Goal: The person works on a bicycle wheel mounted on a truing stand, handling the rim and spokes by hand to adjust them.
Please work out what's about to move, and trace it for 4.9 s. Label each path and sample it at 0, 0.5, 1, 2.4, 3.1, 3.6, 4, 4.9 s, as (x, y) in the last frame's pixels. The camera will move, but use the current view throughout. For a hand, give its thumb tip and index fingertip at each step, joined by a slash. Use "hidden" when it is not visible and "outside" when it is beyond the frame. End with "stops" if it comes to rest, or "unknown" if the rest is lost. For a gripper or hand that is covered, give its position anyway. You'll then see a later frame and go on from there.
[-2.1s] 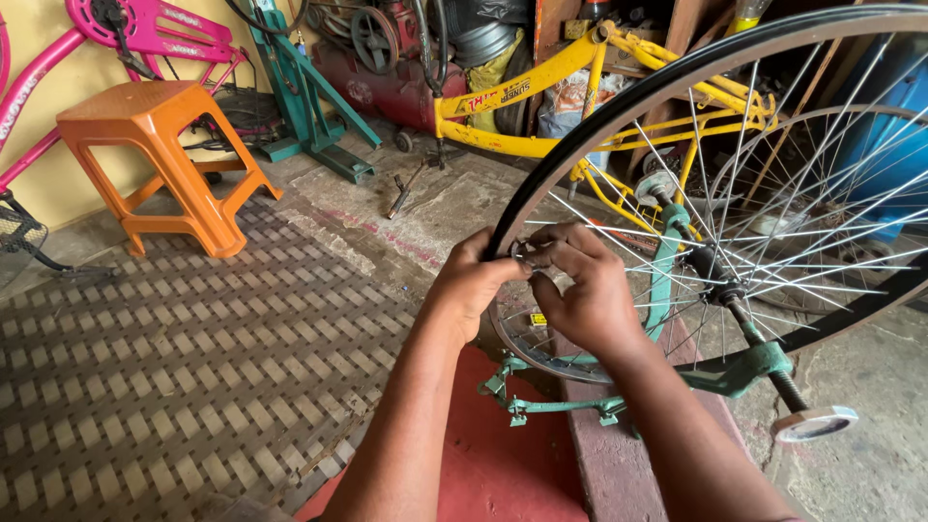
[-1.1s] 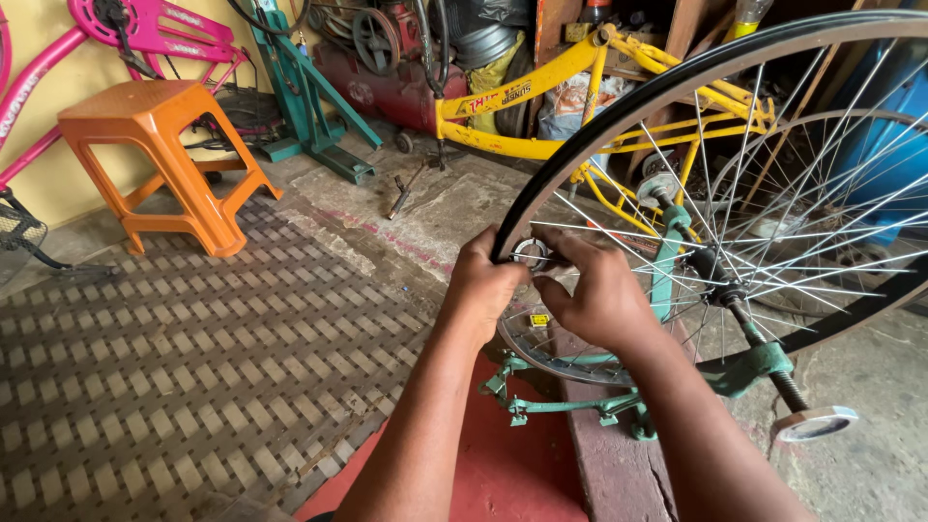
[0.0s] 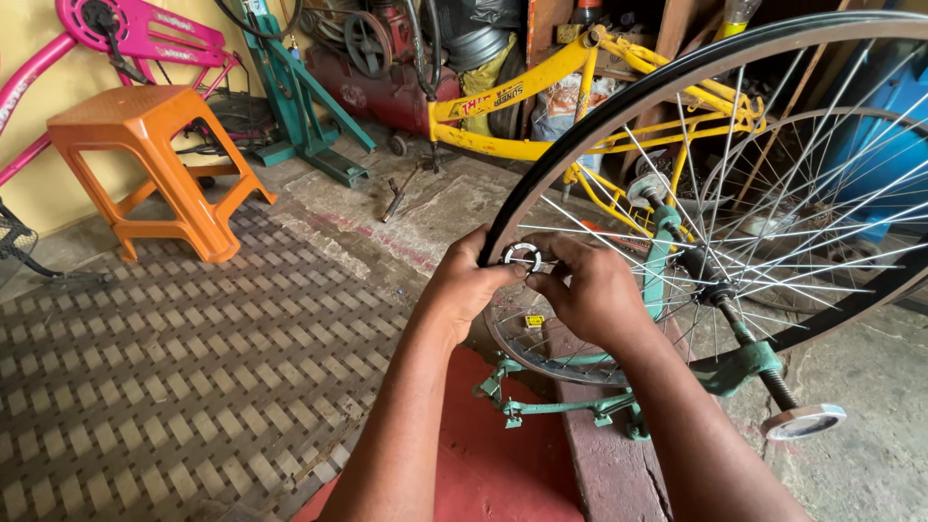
left hand: (523, 271)/(520, 238) (528, 272)/(521, 249) (520, 253)/(518, 251) (519, 275)/(520, 249) (522, 271)/(516, 249) (525, 244)/(522, 252) (521, 270)/(515, 252) (517, 272)/(520, 250)
right hand: (529, 281)/(533, 248) (536, 277)/(530, 238) (532, 267)/(544, 261) (529, 286)/(530, 256) (529, 284)/(535, 235) (532, 271)/(542, 268) (525, 295)/(524, 245) (543, 250)/(544, 240)

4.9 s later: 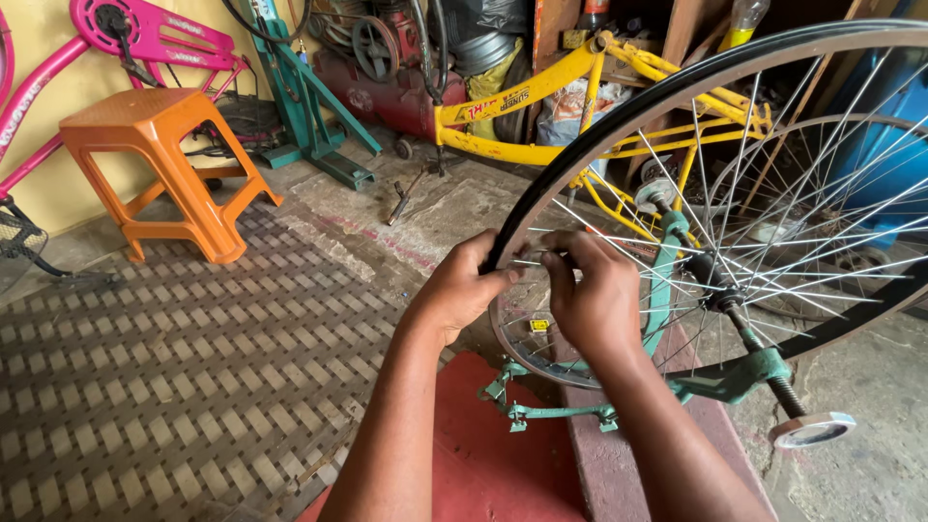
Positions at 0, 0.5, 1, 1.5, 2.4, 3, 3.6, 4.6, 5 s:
round metal spoke wrench: (528, 260) (576, 224) (550, 228) (547, 226) (538, 237) (538, 228) stops
left hand: (524, 275)/(527, 253) (522, 255)/(516, 228) (520, 249)/(514, 229) (522, 250)/(516, 231) (530, 249)/(517, 218) (511, 228)/(520, 227) (516, 227)/(524, 232) (515, 224)/(525, 223) (516, 226)/(526, 206)
right hand: (550, 253)/(552, 243) (574, 247)/(588, 237) (549, 251)/(557, 238) (546, 251)/(554, 235) (544, 242)/(541, 211) (540, 248)/(547, 209) (540, 249)/(546, 223) (536, 244)/(544, 217) (533, 247)/(547, 198)

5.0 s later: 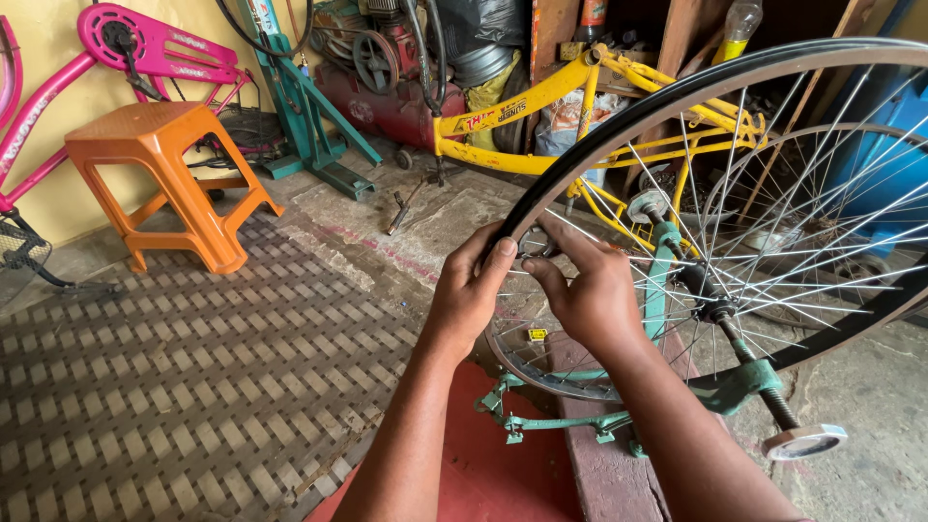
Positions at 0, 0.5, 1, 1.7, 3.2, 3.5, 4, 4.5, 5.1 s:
round metal spoke wrench: (534, 242) (536, 242) (533, 241) (539, 252) (539, 246) (535, 249) (538, 245) (539, 248) (566, 247)
left hand: (510, 242)/(519, 222) (514, 243)/(518, 215) (510, 242)/(517, 216) (516, 248)/(522, 221) (503, 260)/(518, 243) (503, 260)/(520, 240) (506, 262)/(523, 246) (516, 251)/(516, 199) (511, 267)/(521, 213)
right hand: (526, 262)/(540, 214) (524, 263)/(542, 211) (526, 268)/(543, 253) (534, 254)/(537, 230) (529, 258)/(545, 218) (522, 263)/(534, 224) (528, 265)/(543, 220) (536, 255)/(539, 238) (573, 252)/(574, 241)

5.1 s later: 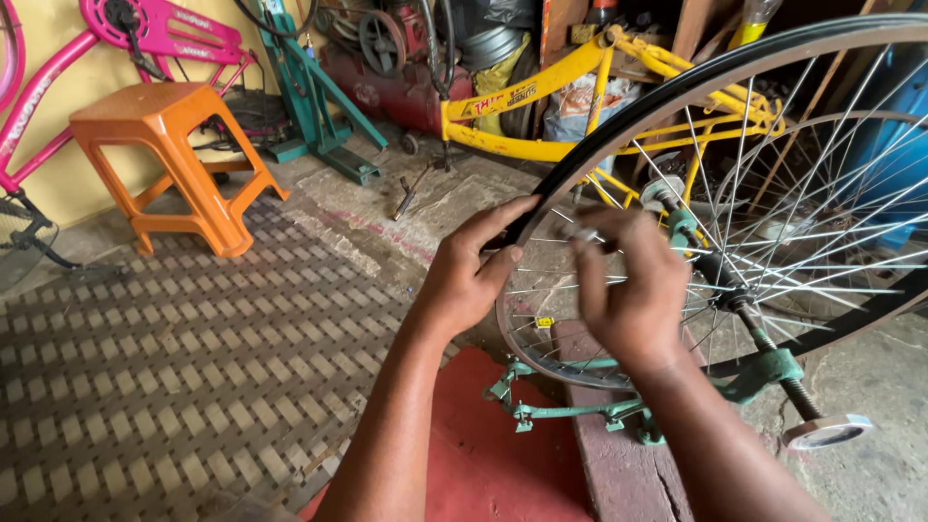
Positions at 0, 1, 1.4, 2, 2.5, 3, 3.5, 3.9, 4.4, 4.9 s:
round metal spoke wrench: (579, 232) (557, 228) (550, 232) (548, 226) (541, 241) (544, 229) (546, 232) (551, 237) (543, 227) (546, 235)
left hand: (520, 251)/(532, 196) (517, 247)/(522, 207) (513, 250)/(518, 215) stops
right hand: (585, 237)/(587, 225) (536, 250)/(562, 215) (529, 251)/(553, 222) (539, 239)/(547, 219) (532, 240)/(548, 216) (544, 243)/(552, 233) (531, 255)/(558, 206) (542, 248)/(579, 223) (550, 249)/(555, 232) (535, 257)/(565, 213)

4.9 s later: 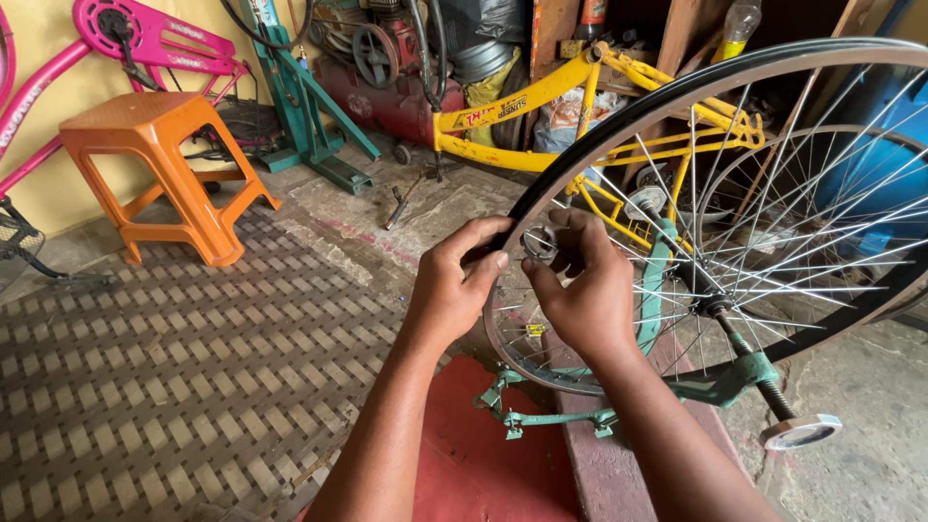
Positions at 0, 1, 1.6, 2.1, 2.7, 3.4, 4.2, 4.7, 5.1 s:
spoked bicycle wheel with black rim: (705, 265) (708, 266) (712, 274) (729, 270) (738, 286) (739, 267) (709, 247) stops
round metal spoke wrench: (539, 244) (540, 248) (534, 241) (538, 251) (561, 214) (582, 191) (580, 195) (579, 207) (562, 204)
left hand: (506, 257)/(510, 222) (508, 260)/(513, 227) (504, 255)/(505, 224) (502, 261)/(501, 235) (531, 228)/(534, 193) (554, 196)/(562, 168) (550, 195)/(558, 166) (550, 199)/(559, 172) (533, 208)/(542, 179)
right hand: (529, 265)/(558, 222) (531, 271)/(549, 230) (543, 255)/(545, 227) (534, 264)/(544, 231) (570, 222)/(561, 203) (585, 207)/(584, 205) (582, 209)/(587, 182) (567, 205)/(578, 190) (554, 216)/(561, 190)

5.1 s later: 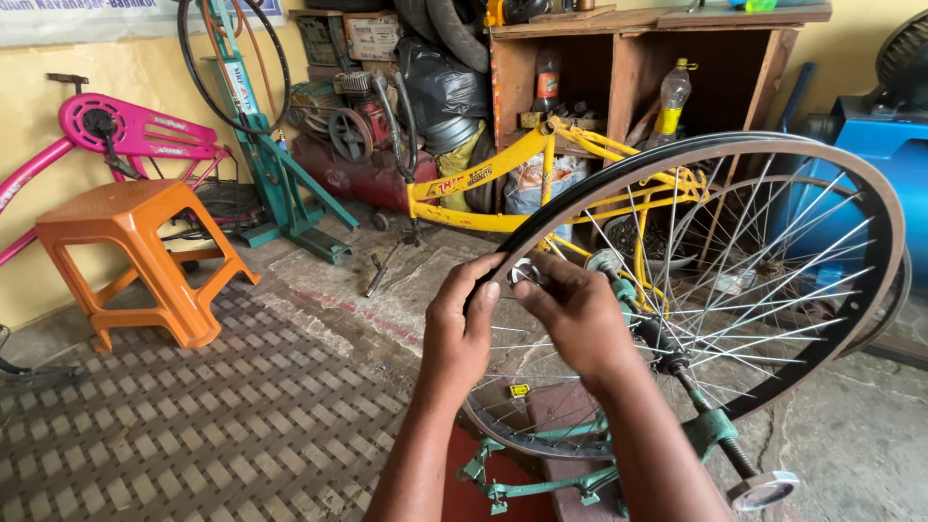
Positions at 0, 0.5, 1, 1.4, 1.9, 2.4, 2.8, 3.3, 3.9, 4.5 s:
round metal spoke wrench: (523, 274) (522, 272) (524, 276) (527, 285) (526, 280) (523, 278) (518, 285) (512, 287) (527, 302) (516, 275)
left hand: (494, 283)/(501, 254) (493, 280)/(499, 252) (495, 291)/(503, 266) (493, 291)/(500, 264) (495, 289)/(501, 266) (492, 289)/(498, 267) (490, 297)/(497, 276) (478, 296)/(485, 275) (494, 305)/(497, 279) (491, 284)/(495, 260)
right hand: (516, 287)/(523, 260) (537, 267)/(529, 278) (530, 292)/(532, 272) (510, 291)/(524, 275) (515, 294)/(526, 267) (540, 272)/(532, 285) (528, 285)/(515, 274) (506, 311)/(527, 280) (509, 299)/(517, 278) (530, 279)/(515, 265)

